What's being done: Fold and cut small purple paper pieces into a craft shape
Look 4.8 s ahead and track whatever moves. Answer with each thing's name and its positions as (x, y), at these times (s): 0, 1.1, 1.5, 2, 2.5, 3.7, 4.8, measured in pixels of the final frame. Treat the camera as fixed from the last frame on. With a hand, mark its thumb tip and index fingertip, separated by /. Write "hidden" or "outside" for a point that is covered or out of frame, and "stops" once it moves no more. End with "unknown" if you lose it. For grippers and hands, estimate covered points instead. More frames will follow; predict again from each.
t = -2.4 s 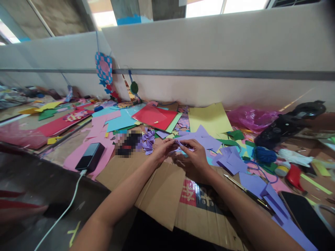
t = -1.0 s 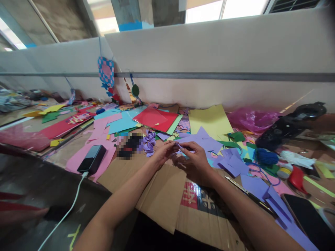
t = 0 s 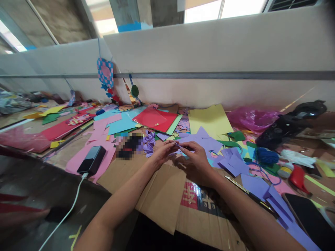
left hand: (177, 143)/(176, 143) (180, 143)/(180, 142) (182, 146)/(182, 146) (181, 144)/(179, 146) (181, 144)/(179, 147) (183, 147)/(180, 144) (180, 144)/(180, 145)

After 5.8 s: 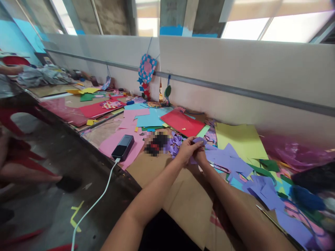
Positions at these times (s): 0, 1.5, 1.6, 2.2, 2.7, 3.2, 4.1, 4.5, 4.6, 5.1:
small folded purple paper piece: (199, 141) (199, 143) (200, 144) (205, 145) (204, 144) (204, 144) stops
small purple paper scrap: hidden (219, 144) (219, 143) (212, 145) (210, 146) (208, 146) (207, 145) stops
left hand: (205, 141)/(200, 141) (207, 145)/(202, 144) (208, 146)/(203, 144) (209, 148)/(205, 145) (209, 148)/(205, 144) (209, 148)/(205, 144) (208, 148)/(206, 145) stops
right hand: (190, 143)/(192, 145) (220, 144)/(221, 142) (218, 145)/(219, 142) (215, 146)/(212, 146) (215, 146)/(211, 146) (214, 146)/(209, 146) (212, 147)/(207, 146) stops

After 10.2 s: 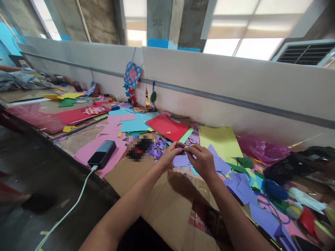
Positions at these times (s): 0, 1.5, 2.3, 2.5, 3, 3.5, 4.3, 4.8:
small purple paper scrap: (184, 148) (184, 147) (192, 145) (194, 144) (188, 146) stops
right hand: (188, 150)/(184, 150) (188, 150)/(183, 149) (193, 146)/(191, 145) (194, 145)/(193, 143) (192, 148)/(188, 147) stops

